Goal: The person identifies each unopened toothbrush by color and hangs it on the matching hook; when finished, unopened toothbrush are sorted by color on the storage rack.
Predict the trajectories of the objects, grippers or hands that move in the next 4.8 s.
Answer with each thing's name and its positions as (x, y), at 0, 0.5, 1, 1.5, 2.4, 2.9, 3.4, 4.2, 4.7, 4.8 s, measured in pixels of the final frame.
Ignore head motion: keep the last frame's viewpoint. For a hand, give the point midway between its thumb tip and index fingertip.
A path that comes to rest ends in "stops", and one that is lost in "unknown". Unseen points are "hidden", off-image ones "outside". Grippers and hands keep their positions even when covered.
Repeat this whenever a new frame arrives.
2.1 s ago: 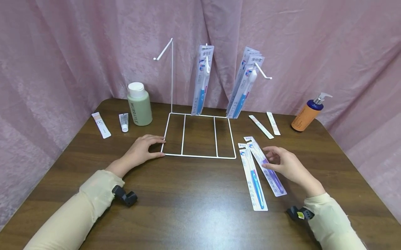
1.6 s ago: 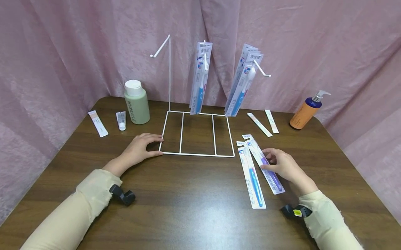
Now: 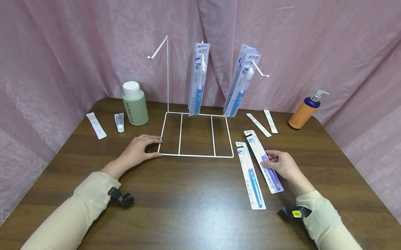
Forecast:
packaged purple toothbrush: (264, 161) (275, 147) (284, 131) (282, 113) (231, 103) (218, 104) (209, 104) (204, 93) (201, 88) (201, 88)
right hand: (261, 158) (273, 145) (283, 133) (282, 120) (233, 111) (219, 110) (211, 109) (205, 98) (202, 93) (201, 93)

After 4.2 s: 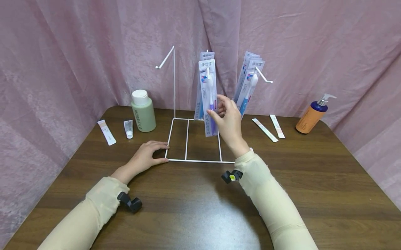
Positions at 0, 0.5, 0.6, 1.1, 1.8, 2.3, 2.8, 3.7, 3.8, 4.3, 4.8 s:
packaged purple toothbrush: (209, 99) (206, 94) (206, 94) stops
right hand: (210, 104) (207, 99) (207, 99) (211, 101) (228, 112) (240, 132) (247, 150) (250, 168) (250, 169) (253, 167) (258, 166)

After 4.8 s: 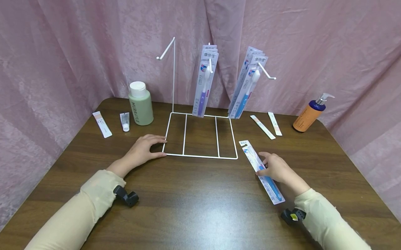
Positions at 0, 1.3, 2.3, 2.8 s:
packaged blue toothbrush: (261, 172) (270, 162) (294, 121) (281, 108)
right hand: (255, 163) (265, 154) (293, 117) (281, 108)

